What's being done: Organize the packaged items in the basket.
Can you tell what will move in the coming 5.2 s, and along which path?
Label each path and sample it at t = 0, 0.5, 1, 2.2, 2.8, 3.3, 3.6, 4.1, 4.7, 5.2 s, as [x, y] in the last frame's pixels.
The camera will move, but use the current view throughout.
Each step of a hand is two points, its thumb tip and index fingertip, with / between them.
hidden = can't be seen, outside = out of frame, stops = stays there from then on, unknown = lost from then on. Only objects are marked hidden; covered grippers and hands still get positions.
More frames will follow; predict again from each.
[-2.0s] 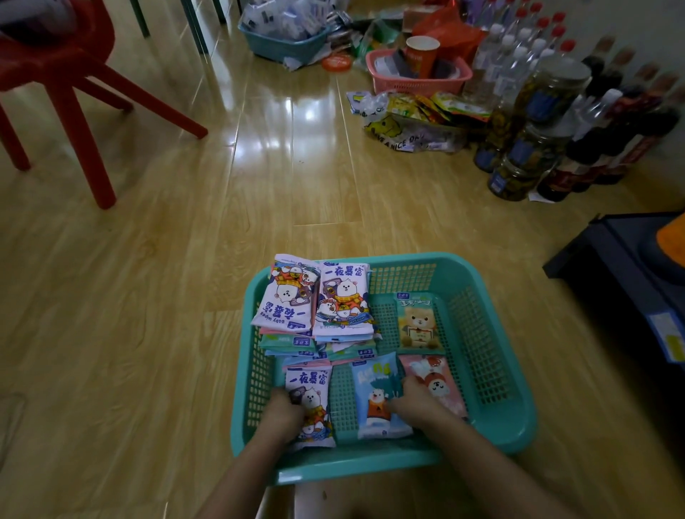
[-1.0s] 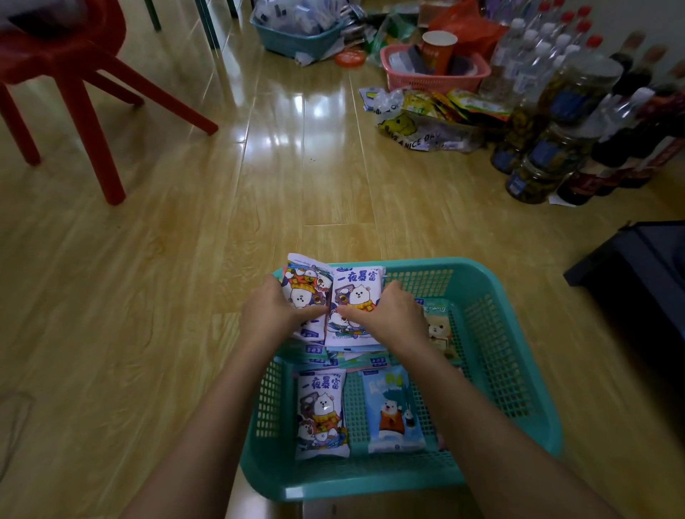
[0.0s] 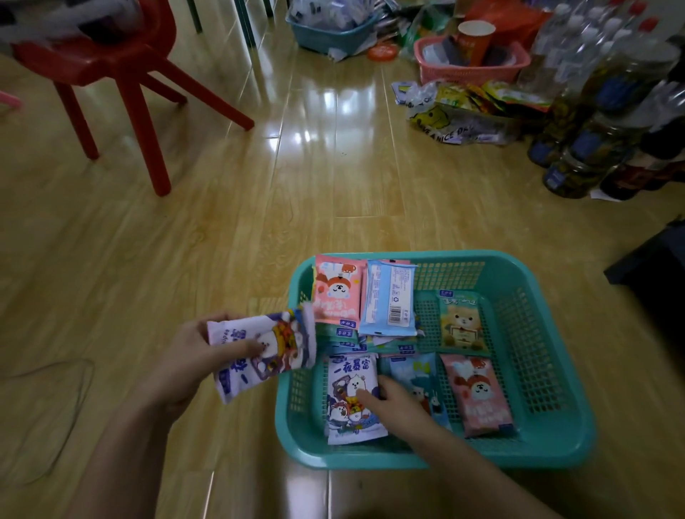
purple polar bear wipes packet: [263, 349] [339, 390] [352, 394] stops
purple polar bear wipes packet: [354, 397] [361, 429] hidden hidden hidden hidden hidden hidden hidden hidden
pink bear wipes packet: [337, 290] [337, 290] [337, 290] [334, 270] [359, 328] [362, 332] [356, 335] [372, 346] [431, 370] [516, 363]
blue bear wipes packet: [389, 297] [389, 297] [389, 297] [400, 297] [420, 392] [413, 392] [435, 381] [420, 392] [434, 399] [434, 399]
left hand: [265, 359]/[264, 331] [342, 373]/[328, 368] [353, 363]/[344, 351] [340, 272]/[341, 278] [356, 332]/[361, 331] [356, 335]/[362, 332] [352, 338]/[357, 336] [365, 350]/[370, 343] [406, 376]/[411, 363] [477, 365]/[474, 360]
right hand: [355, 389]/[358, 392] [384, 412]/[378, 403] [359, 411]/[390, 430] [403, 290]/[408, 285] [444, 389]/[430, 390] [398, 410]/[439, 412] [444, 390]/[448, 372] [409, 352]/[408, 355] [429, 349]/[426, 341] [567, 345]/[553, 339]

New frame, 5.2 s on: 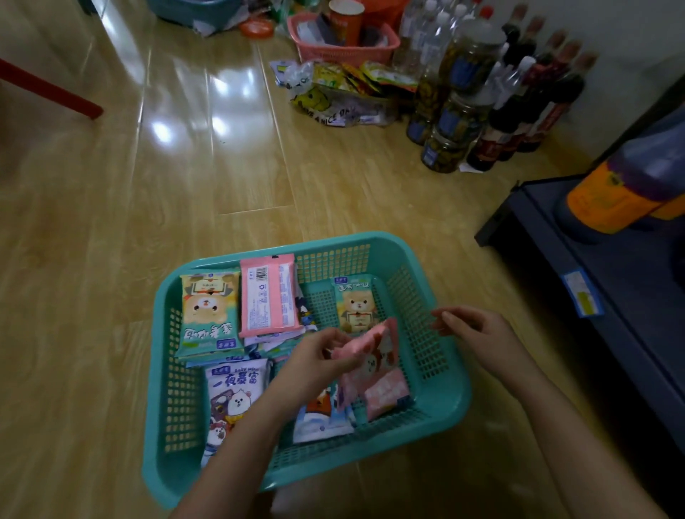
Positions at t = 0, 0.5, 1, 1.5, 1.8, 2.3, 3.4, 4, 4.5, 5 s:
pink bear wipes packet: [367, 358] [368, 351] [385, 370] [337, 373] stops
pink bear wipes packet: [269, 294] [269, 294] [269, 294] [269, 294] [269, 294] [266, 294] [282, 322] [366, 339] [393, 353] [420, 326]
green teddy bear wipes packet: [209, 314] [209, 314] [209, 314] [209, 314] [209, 314] [205, 309] [198, 325] [205, 319] [205, 311] [205, 312]
left hand: [362, 353]/[359, 348] [352, 367]/[343, 353] [381, 384]/[367, 375] [312, 358]/[306, 365] [220, 318]/[193, 299] [225, 316]/[191, 306] [217, 326]/[205, 317] [222, 315]/[209, 304] [225, 310]/[198, 304] [358, 374]/[358, 381]
right hand: [440, 313]/[427, 311] [412, 340]/[402, 335] [407, 338]/[397, 333] [375, 345]/[366, 336] [298, 303]/[307, 293] [260, 299]/[294, 296] [294, 313]/[313, 274] [368, 321]/[365, 323] [402, 336]/[407, 327] [435, 304]/[436, 296]

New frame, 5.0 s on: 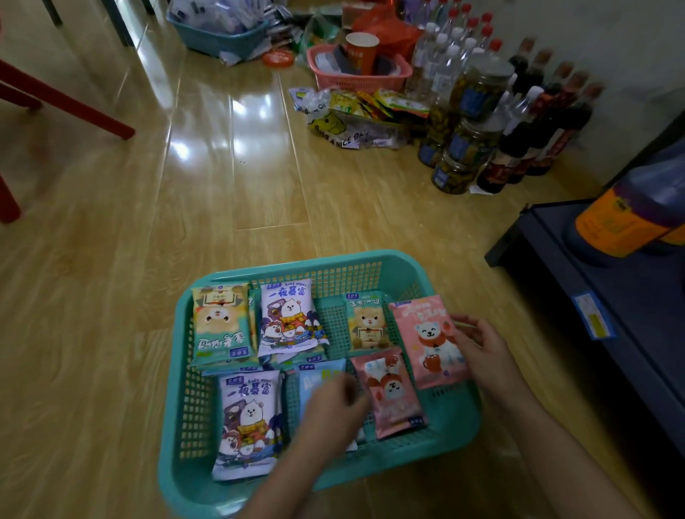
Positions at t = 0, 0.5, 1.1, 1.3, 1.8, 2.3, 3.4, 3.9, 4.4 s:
pink bear wipes packet: [389, 392] [397, 382] [403, 373] [398, 380] [396, 389] [386, 392] hidden hidden hidden
pink bear wipes packet: [430, 341] [449, 328] [453, 322] [459, 327] [468, 337] [420, 359] [383, 382] stops
green teddy bear wipes packet: [222, 324] [222, 324] [222, 324] [222, 324] [222, 324] [222, 324] [222, 324] [228, 322] [192, 341]
purple polar bear wipes packet: [287, 317] [287, 317] [287, 317] [287, 317] [287, 317] [287, 317] [287, 317] [286, 317] [287, 348]
left hand: [369, 388]/[368, 395] [411, 395]/[360, 382] [405, 387]/[382, 365] [390, 387]/[390, 359] [389, 369]/[410, 355] [342, 413]/[352, 377] [225, 334]/[206, 317] [242, 325]/[206, 321] [206, 344]/[205, 327]
right hand: [445, 321]/[446, 314] [468, 314]/[465, 305] [474, 311]/[470, 300] [477, 315]/[475, 304] [486, 328]/[483, 317] [434, 342]/[423, 326] [368, 355]/[394, 326] [271, 315]/[316, 292] [271, 339]/[295, 309]

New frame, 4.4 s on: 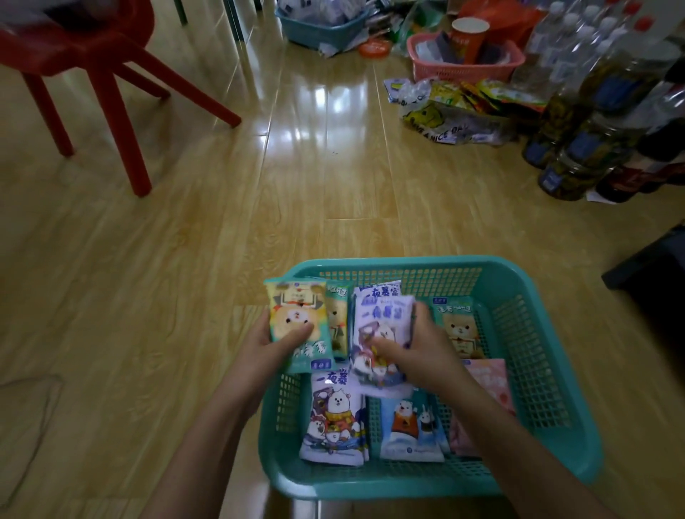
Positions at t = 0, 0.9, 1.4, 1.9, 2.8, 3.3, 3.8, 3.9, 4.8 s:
green teddy bear wipes packet: [300, 323] [400, 363] [490, 321] [464, 323] [471, 327] [471, 327] [471, 327] [471, 327] hidden
purple polar bear wipes packet: [381, 345] [332, 413] [332, 413] [332, 413] [332, 413] [332, 413] hidden hidden hidden
purple polar bear wipes packet: [378, 290] [378, 290] [378, 290] [378, 290] [380, 312] [353, 420] [338, 413] stops
green teddy bear wipes packet: [338, 318] [338, 318] [338, 318] [338, 318] [330, 316] [314, 305] [317, 312] [364, 306] [474, 323]
left hand: [311, 329]/[309, 312] [395, 360]/[395, 346] [360, 270]/[352, 271] [331, 319]/[311, 319] [334, 315]/[301, 304] [319, 298]/[318, 294] [308, 305]/[318, 307] [355, 302]/[360, 304] [450, 304]/[430, 293]
right hand: [369, 334]/[392, 307] [421, 302]/[405, 284] [490, 316]/[487, 318] [473, 323]/[479, 335] [379, 306]/[409, 293] [353, 407]/[370, 416] [330, 409]/[378, 437] [355, 405]/[401, 435] [508, 324]/[503, 324]

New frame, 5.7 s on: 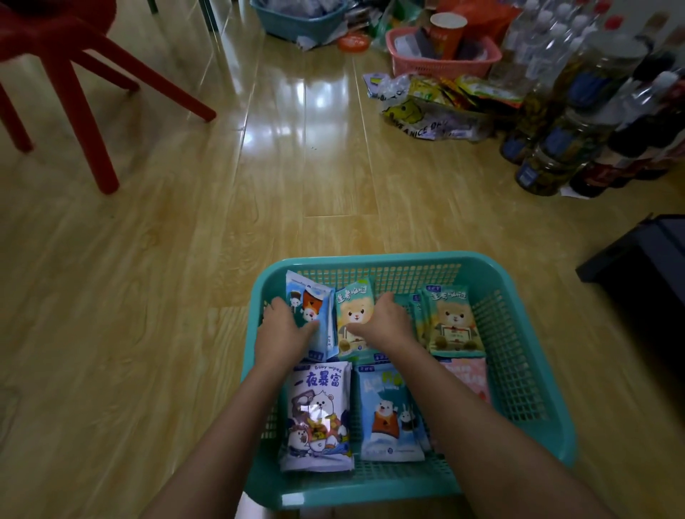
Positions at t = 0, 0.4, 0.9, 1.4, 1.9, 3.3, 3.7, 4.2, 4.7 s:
green teddy bear wipes packet: [355, 316] [454, 318] [459, 316] [467, 314] [467, 314] [467, 314] [467, 314] hidden hidden
blue bear wipes packet: [309, 312] [314, 306] [338, 324] [398, 386] [391, 413] stops
green teddy bear wipes packet: hidden [373, 330] [373, 330] [373, 330] [373, 330] [372, 313] [390, 320] [462, 313] [451, 313]
blue bear wipes packet: hidden hidden [301, 302] [301, 302] [315, 325] [291, 322] [301, 322] [323, 321] [325, 325]
left hand: [315, 317]/[289, 309] [320, 304]/[305, 297] [333, 336]/[329, 313] [356, 324]/[351, 310] [297, 329]/[292, 320] [298, 314]/[298, 304] [304, 313]/[305, 300] [329, 312]/[330, 298] [331, 318]/[332, 303]
right hand: [346, 321]/[382, 297] [456, 309]/[470, 303] [474, 308]/[492, 293] [391, 369]/[387, 368] [384, 401]/[410, 398] [373, 325]/[392, 321] [403, 302]/[405, 291] [451, 285]/[460, 265] [424, 305]/[452, 280]

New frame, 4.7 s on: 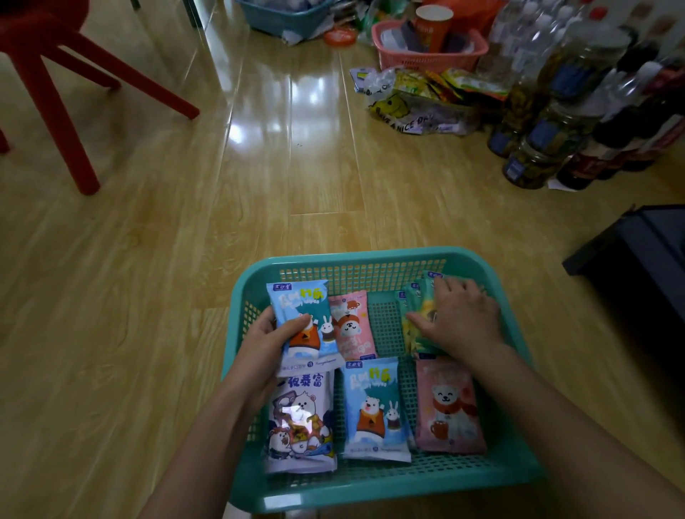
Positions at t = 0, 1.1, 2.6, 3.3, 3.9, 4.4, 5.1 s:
green teddy bear wipes packet: [433, 310] [459, 312] stops
blue bear wipes packet: [305, 325] [384, 409] [371, 409] [371, 409] [371, 409] hidden hidden
pink bear wipes packet: [352, 325] [352, 325] [483, 412] [461, 415] stops
blue bear wipes packet: [296, 321] [296, 321] [296, 306] [299, 322] [351, 397] [370, 417] [373, 413]
pink bear wipes packet: hidden hidden [278, 348] [278, 348] [278, 348] [278, 348] [307, 309]
left hand: [311, 318]/[313, 302] [376, 441]/[352, 393] [304, 312]/[295, 302] [309, 333]/[300, 319] [355, 371]/[346, 340] [286, 328]/[276, 327] [313, 301]/[302, 294]
right hand: [407, 303]/[436, 276] [378, 321]/[376, 314] [455, 356]/[459, 347] [453, 379]/[454, 371] [354, 381]/[363, 376] [367, 402]/[408, 422] [469, 348]/[472, 360]

